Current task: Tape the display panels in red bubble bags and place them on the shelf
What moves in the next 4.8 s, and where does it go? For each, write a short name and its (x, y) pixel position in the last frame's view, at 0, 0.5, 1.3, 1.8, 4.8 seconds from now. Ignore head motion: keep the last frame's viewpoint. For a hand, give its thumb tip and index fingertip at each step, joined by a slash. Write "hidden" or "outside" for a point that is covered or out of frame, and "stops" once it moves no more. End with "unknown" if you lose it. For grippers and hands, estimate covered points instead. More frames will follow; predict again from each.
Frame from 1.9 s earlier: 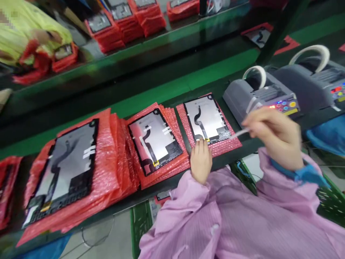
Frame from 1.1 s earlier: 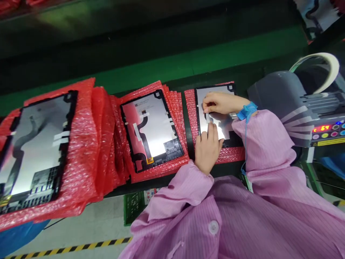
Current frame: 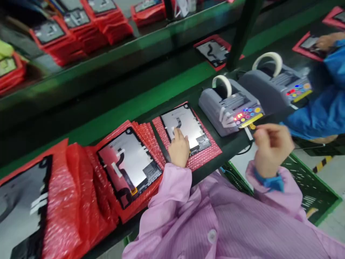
short white tape strip: hidden hidden (186, 121) (185, 121) (116, 149)
left hand: (186, 137)/(179, 130) (187, 136)/(179, 127) (186, 133)/(182, 125) (187, 133)/(183, 126) (119, 193)/(110, 182)

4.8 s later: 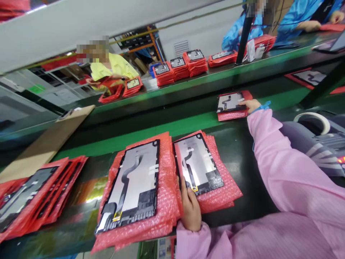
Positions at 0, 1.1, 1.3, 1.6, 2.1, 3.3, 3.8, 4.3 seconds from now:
long white tape strip: hidden outside (313, 175) (239, 159) (236, 158) hidden hidden hidden
short white tape strip: hidden hidden hidden hidden hidden outside (256, 150) (238, 145)
left hand: (187, 189)/(181, 176) (252, 180)/(243, 169) (248, 176)/(241, 166) (246, 174)/(239, 165) (246, 174)/(242, 169) (246, 160)/(240, 151) (245, 159)/(239, 148) (245, 159)/(240, 148)

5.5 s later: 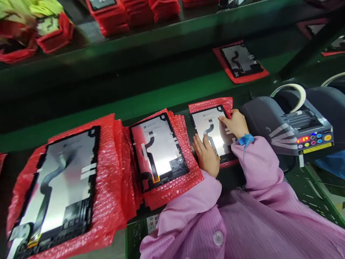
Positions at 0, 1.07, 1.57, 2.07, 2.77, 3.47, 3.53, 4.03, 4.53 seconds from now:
display panel on red bubble bag: (214, 135) (159, 155) (158, 159) stops
display panel on red bubble bag: (241, 60) (241, 60) hidden hidden (221, 140) (218, 136) stops
short white tape strip: (211, 123) (149, 136) (151, 140) stops
long white tape strip: (301, 160) (301, 160) (301, 160) (301, 160) (301, 160) (220, 143) (213, 139) (209, 139) hidden
left hand: (209, 149)/(205, 136) (140, 175)/(137, 167) (135, 190)/(142, 178) (142, 203)/(146, 188) (218, 165)/(216, 154) (215, 155)/(213, 156) (213, 154)/(214, 157) (212, 153)/(210, 143) (211, 153)/(209, 145)
right hand: (222, 118)/(228, 116) (169, 115)/(174, 115) unknown

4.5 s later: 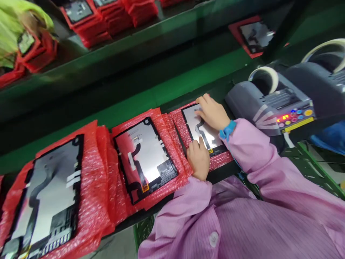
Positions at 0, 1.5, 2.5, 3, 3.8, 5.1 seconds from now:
display panel on red bubble bag: (206, 129) (206, 129) (206, 129) (204, 129) (236, 122) (146, 153)
long white tape strip: hidden hidden hidden hidden (203, 142) (131, 157)
short white tape strip: hidden hidden (201, 117) (201, 118) (227, 111) (138, 136)
left hand: (201, 147)/(199, 139) (210, 133)/(204, 124) (210, 132)/(203, 121) (205, 134)/(200, 125) (216, 162)/(195, 143) (135, 184)/(133, 171)
right hand: (197, 113)/(196, 106) outside (204, 115)/(204, 118) (213, 108)/(217, 102) (249, 87)/(250, 82) unknown

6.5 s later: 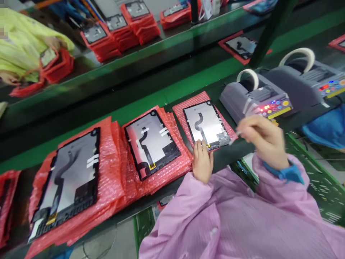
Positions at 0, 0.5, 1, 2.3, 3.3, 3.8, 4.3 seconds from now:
long white tape strip: (234, 138) (196, 129) (197, 129) hidden hidden hidden hidden
short white tape strip: hidden hidden hidden hidden (331, 102) (219, 113) (201, 115)
left hand: (211, 150)/(204, 141) (205, 141)/(201, 136) (207, 139)/(202, 132) (202, 135)/(201, 135) (210, 128)/(207, 119) (209, 128)/(203, 119) (209, 128)/(202, 119)
right hand: (238, 126)/(237, 131) (194, 126)/(198, 125) (193, 127)/(198, 125) (199, 119)/(197, 118) (338, 95)/(322, 105) (220, 115)/(222, 119) (202, 114)/(203, 117)

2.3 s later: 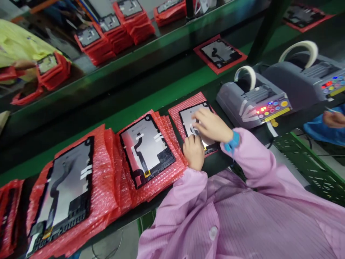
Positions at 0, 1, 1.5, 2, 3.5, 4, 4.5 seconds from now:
display panel on red bubble bag: (201, 129) (201, 129) (201, 129) (201, 129) (201, 129) (208, 132) (198, 127)
long white tape strip: hidden hidden hidden hidden (192, 134) (185, 138) (171, 145)
short white tape strip: hidden (336, 99) (212, 119) (197, 118) (196, 118) (200, 121) (179, 105)
left hand: (198, 139)/(198, 138) (207, 131)/(203, 121) (206, 131)/(199, 122) (206, 131)/(198, 121) (191, 143)/(185, 133) (194, 135)/(187, 129) (162, 151)/(153, 137)
right hand: (193, 124)/(192, 122) (343, 91)/(326, 103) (214, 120)/(216, 124) (199, 116)/(200, 119) unknown

